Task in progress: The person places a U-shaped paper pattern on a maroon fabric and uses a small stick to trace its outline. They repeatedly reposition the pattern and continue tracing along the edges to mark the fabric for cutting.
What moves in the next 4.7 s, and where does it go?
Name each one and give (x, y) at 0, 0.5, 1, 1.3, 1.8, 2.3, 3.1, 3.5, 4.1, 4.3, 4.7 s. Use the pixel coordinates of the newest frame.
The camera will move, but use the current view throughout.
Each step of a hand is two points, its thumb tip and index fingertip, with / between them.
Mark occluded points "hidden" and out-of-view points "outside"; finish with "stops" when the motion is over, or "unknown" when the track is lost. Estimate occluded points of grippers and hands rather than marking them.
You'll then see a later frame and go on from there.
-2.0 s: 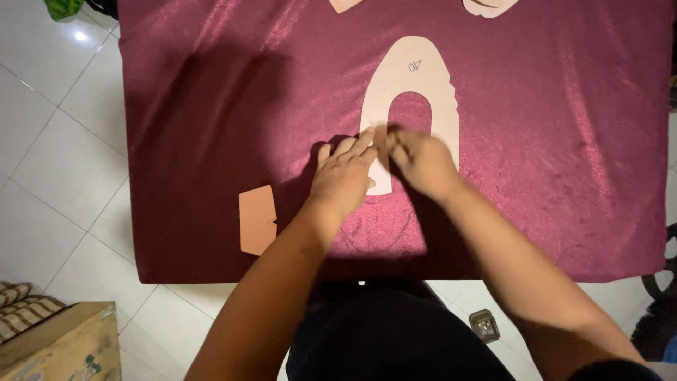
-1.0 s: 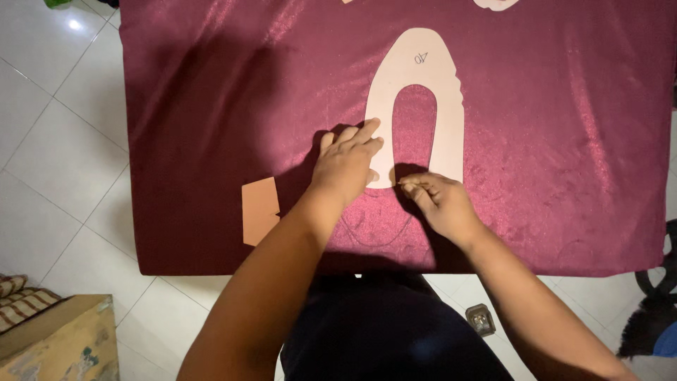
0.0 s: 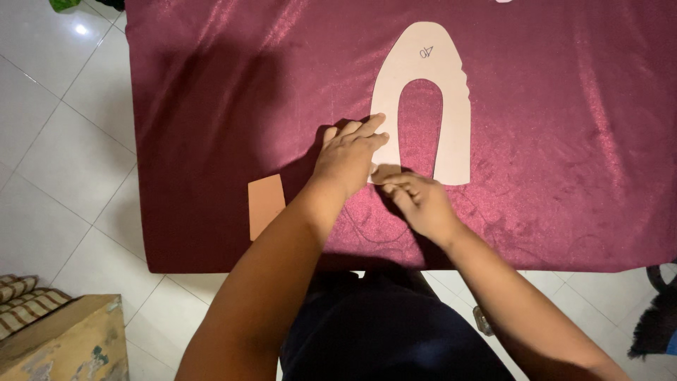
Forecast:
U-shaped paper pattern marked 40: (422, 68) (424, 68) (428, 67) (430, 65) (430, 66) (431, 65) (448, 64) (450, 68) (442, 70) stops
small thin tracing stick: (382, 184) (377, 184) (385, 183) (408, 183) (411, 183) (436, 178) (507, 101) (500, 160) (491, 174) (489, 188) (468, 187)
left hand: (371, 167)/(386, 135) (369, 166)/(387, 136) (373, 166)/(391, 136) (376, 167)/(393, 135) (377, 170)/(392, 136) (374, 166)/(387, 139) (468, 166)/(466, 123) (466, 171)/(467, 128) (460, 173)/(461, 127) (452, 174)/(459, 131) (436, 171)/(461, 130)
right hand: (390, 190)/(385, 184) (387, 193)/(380, 183) (394, 188)/(391, 181) (412, 189)/(412, 180) (416, 188)/(414, 181) (444, 183)/(439, 176) (510, 102)/(506, 93) (506, 165)/(498, 160) (499, 180)/(493, 172) (498, 193)/(496, 187) (475, 192)/(469, 185)

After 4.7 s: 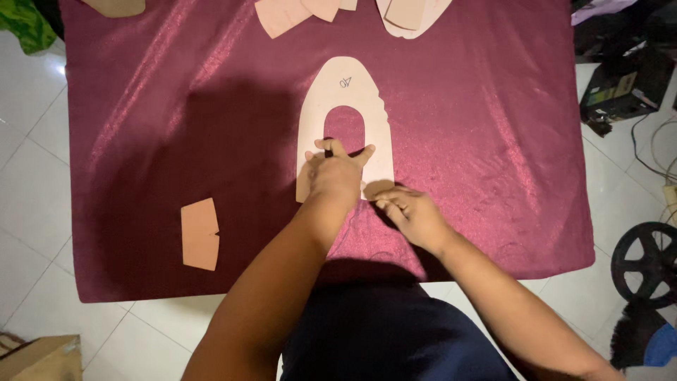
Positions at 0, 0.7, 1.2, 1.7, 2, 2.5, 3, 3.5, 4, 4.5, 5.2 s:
small thin tracing stick: (380, 201) (371, 199) (377, 199) (369, 203) (399, 202) (376, 201) (374, 201) (390, 201) (406, 197) (405, 134) (394, 78)
left hand: (351, 188)/(372, 148) (344, 184)/(372, 143) (347, 185)/(370, 145) (348, 184)/(370, 145) (344, 187)/(370, 148) (350, 189)/(372, 150) (356, 212)/(375, 146) (355, 213)/(376, 146) (374, 185)/(377, 145) (376, 183)/(381, 131) (358, 168)/(381, 120)
right hand: (385, 206)/(381, 199) (384, 203)/(377, 198) (383, 201)/(378, 195) (382, 210)/(372, 203) (406, 206)/(401, 200) (387, 207)/(376, 200) (383, 204)/(378, 200) (399, 204)/(394, 201) (415, 200)/(411, 194) (399, 135)/(408, 139) (391, 64)/(386, 64)

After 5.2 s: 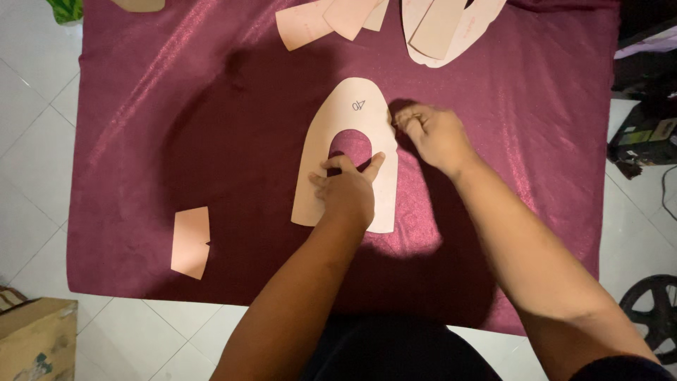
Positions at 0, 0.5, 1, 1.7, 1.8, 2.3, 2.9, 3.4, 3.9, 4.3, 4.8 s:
U-shaped paper pattern marked 40: (354, 119) (355, 120) (355, 120) (353, 115) (353, 116) (352, 113) (342, 114) (305, 159) (383, 236) (554, 290) (518, 264)
small thin tracing stick: (397, 122) (403, 138) (405, 155) (391, 80) (387, 80) (370, 61) (409, 135) (377, 243) (497, 314) (622, 290) (575, 278)
left hand: (349, 204)/(382, 157) (347, 210)/(382, 159) (348, 207)/(383, 158) (343, 203)/(378, 152) (340, 203)/(371, 145) (345, 205)/(375, 145) (339, 200)/(340, 157) (265, 242)/(267, 224) (310, 304)/(316, 290) (444, 289)/(440, 259) (415, 306)/(414, 274)
right hand: (395, 108)/(391, 105) (398, 134)/(398, 130) (403, 157)/(402, 152) (379, 65)/(375, 60) (372, 68)/(372, 62) (351, 46)/(353, 49) (399, 134)/(390, 139) (363, 244)/(355, 233) (506, 292)/(466, 302) (596, 291)/(593, 297) (550, 276)/(549, 273)

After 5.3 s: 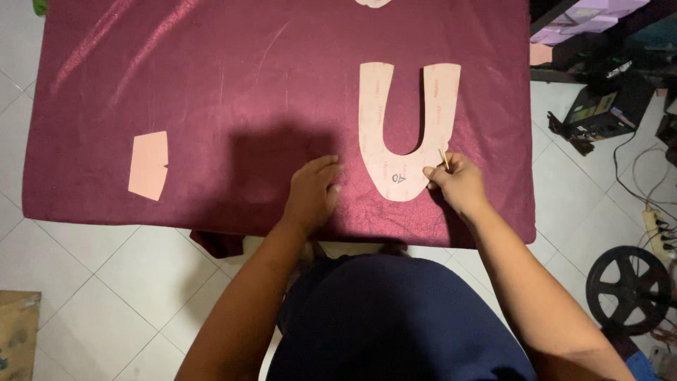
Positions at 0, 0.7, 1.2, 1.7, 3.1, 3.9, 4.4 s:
U-shaped paper pattern marked 40: (401, 164) (387, 181) (386, 184) (383, 183) stops
small thin tracing stick: (444, 160) (431, 169) (434, 161) (439, 155) stops
left hand: (339, 187)/(342, 165) (338, 181)/(345, 157) (336, 181)/(345, 158) (351, 189)/(341, 152) stops
right hand: (421, 164)/(425, 158) (415, 177)/(429, 160) (416, 169)/(427, 161) (422, 161)/(428, 165) stops

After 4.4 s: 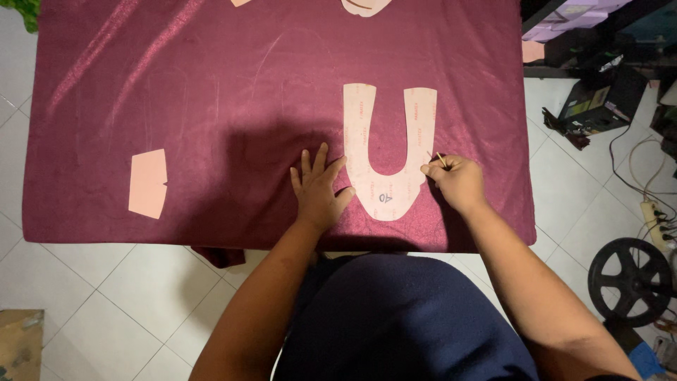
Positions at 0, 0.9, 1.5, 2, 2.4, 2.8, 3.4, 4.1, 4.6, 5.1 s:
small thin tracing stick: (441, 160) (447, 166) (444, 166) (445, 164) (445, 165) (447, 164) (448, 164) (442, 161) (406, 129) (359, 152)
left hand: (354, 194)/(345, 159) (354, 193)/(345, 162) (354, 194)/(347, 162) (354, 192)/(349, 161) (352, 193)/(348, 161) (355, 194)/(348, 160) (349, 187)/(349, 161) (363, 191)/(362, 162) (376, 198)/(360, 159) (383, 195)/(370, 174)
right hand: (422, 165)/(428, 168) (426, 170)/(431, 166) (425, 171)/(432, 153) (426, 172)/(432, 156) (426, 172)/(431, 156) (431, 168)/(429, 155) (426, 170)/(429, 154) (423, 169)/(429, 154) (401, 133)/(400, 134) (354, 154)/(351, 154)

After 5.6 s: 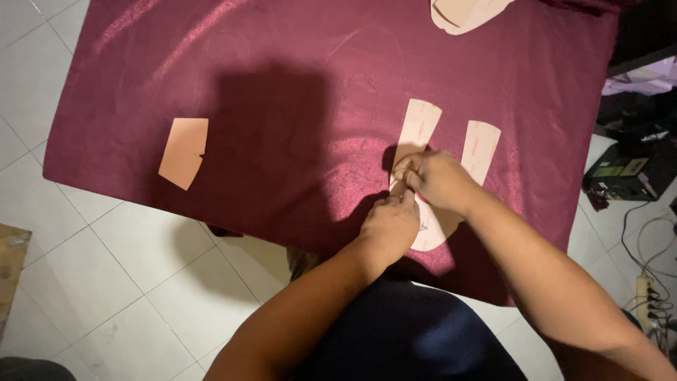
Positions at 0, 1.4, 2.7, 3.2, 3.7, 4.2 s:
U-shaped paper pattern marked 40: (427, 219) (426, 207) stops
small thin tracing stick: (403, 170) (418, 85) (440, 88) (442, 89) (453, 96) (458, 101)
left hand: (410, 220)/(405, 208) (409, 174)/(407, 163) (400, 163)/(414, 132) (406, 161)/(414, 136) stops
right hand: (397, 166)/(397, 164) (415, 81)/(416, 77) (438, 83)/(440, 79) (440, 86)/(439, 80) (453, 89)/(458, 86) (460, 95)/(461, 91)

